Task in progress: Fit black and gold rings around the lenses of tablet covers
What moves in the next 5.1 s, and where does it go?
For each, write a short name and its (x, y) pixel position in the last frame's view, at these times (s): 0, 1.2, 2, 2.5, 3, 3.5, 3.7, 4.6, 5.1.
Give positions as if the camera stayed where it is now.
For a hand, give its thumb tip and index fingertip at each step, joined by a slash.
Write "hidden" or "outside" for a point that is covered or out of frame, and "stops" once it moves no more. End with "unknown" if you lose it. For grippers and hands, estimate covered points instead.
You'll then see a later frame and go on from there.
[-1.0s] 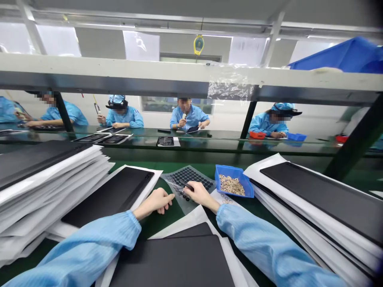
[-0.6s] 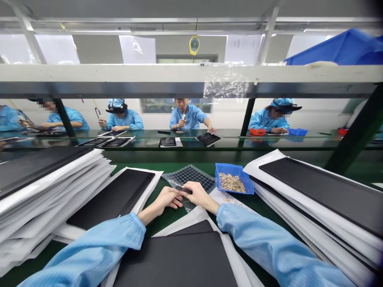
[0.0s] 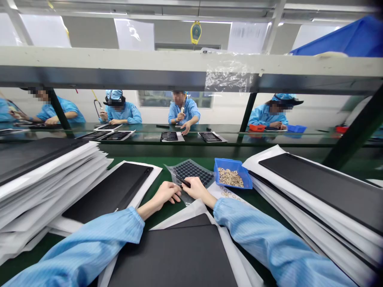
black tweezers: (186, 183) outside outside outside outside outside outside outside outside
left hand: (182, 187)/(182, 189) outside outside outside outside outside outside outside outside
right hand: (183, 186)/(186, 190) outside outside outside outside outside outside outside outside

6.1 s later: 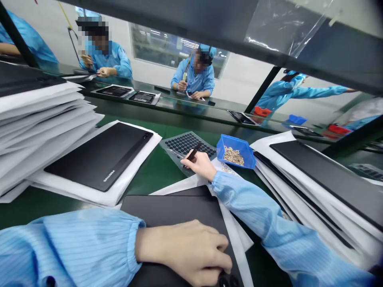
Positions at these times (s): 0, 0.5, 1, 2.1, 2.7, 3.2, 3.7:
black tweezers: (192, 155) (225, 166) (215, 182) (232, 191) (234, 175) (238, 173) (249, 190)
black tablet cover on white liner: (177, 243) (177, 243) (177, 243) (210, 229) (142, 156) (110, 145) (111, 145)
left hand: (221, 282)/(224, 275) (183, 174)/(186, 168) (183, 174)/(182, 171) (205, 196)/(192, 194) (138, 108)/(132, 121) (104, 128)/(94, 132) (153, 179)/(148, 178)
right hand: (182, 160)/(187, 163) (217, 166)/(218, 180) (213, 184)/(216, 189) (221, 197)/(227, 195) (226, 176)/(225, 184) (228, 173)/(230, 186) (246, 171)/(243, 186)

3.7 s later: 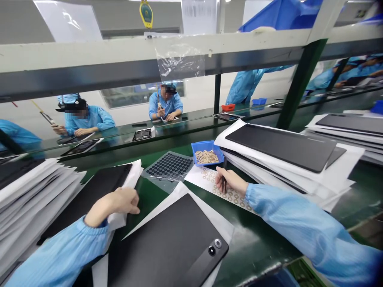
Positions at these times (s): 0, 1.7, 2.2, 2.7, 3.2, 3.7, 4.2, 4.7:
black tweezers: (224, 183) hidden hidden hidden (228, 176) (225, 179) (222, 172) (221, 170)
stack of tablet covers with white liners: (284, 163) (291, 167) (298, 160) (305, 153) stops
blue bin of ring backings: (207, 154) (207, 154) (211, 152) (219, 153) stops
white sheet of gold rings: (221, 190) (221, 190) (221, 190) (221, 190) (221, 190) (236, 197) (230, 196) (230, 196)
left hand: (139, 210)/(135, 211) (260, 148)/(262, 155) (228, 155)/(222, 159) (211, 153)/(207, 154) (174, 190)/(172, 188) (183, 191)/(184, 182) (207, 197)/(210, 186) (210, 196)/(214, 188)

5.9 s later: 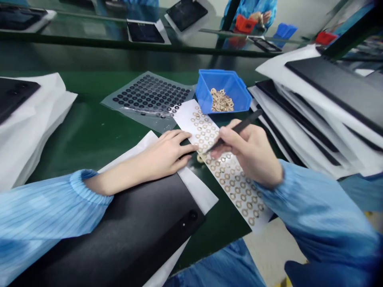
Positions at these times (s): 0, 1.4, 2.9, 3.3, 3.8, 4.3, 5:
black tweezers: (235, 132) (234, 200) (250, 225) outside (219, 62) (149, 107) (152, 101)
gold adhesive ring: (200, 158) (193, 217) (194, 216) (247, 164) hidden hidden hidden
left hand: (190, 156)/(197, 150) (167, 238)/(192, 232) (180, 237)/(192, 217) (170, 203)/(178, 194) (129, 129)/(132, 134) (131, 125)/(131, 136) (140, 118)/(144, 126)
right hand: (217, 135)/(218, 143) (217, 196)/(216, 204) (217, 217)/(223, 218) (301, 140)/(297, 144) (214, 70)/(212, 76) (143, 113)/(148, 113) (149, 103)/(148, 105)

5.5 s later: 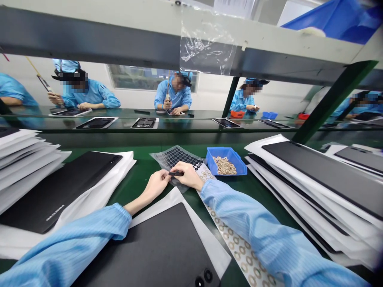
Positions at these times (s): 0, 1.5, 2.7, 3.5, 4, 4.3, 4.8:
black tweezers: (176, 173) (222, 251) (230, 240) (234, 246) (197, 176) (195, 179) (192, 178)
left hand: (170, 176)/(169, 181) outside outside/(212, 279) outside/(207, 285) outside outside/(198, 286) (174, 196)/(172, 193)
right hand: (172, 175)/(170, 175) (218, 280)/(219, 280) (222, 249)/(219, 247) (228, 247)/(228, 251) (186, 179)/(192, 181) (184, 183)/(188, 184) (187, 183)/(187, 188)

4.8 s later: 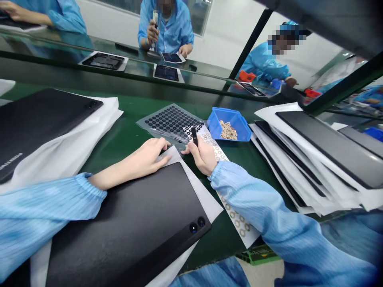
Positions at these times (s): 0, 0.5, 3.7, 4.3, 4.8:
black tweezers: (194, 138) (199, 141) outside outside (273, 232)
small bundle of tablet covers with white liners: hidden hidden (356, 148) (346, 143) (181, 230)
left hand: (172, 155)/(168, 152) (171, 156)/(164, 152) (332, 136)/(315, 137) unknown
right hand: (189, 142)/(186, 148) (193, 146)/(197, 154) outside outside (266, 248)/(234, 210)

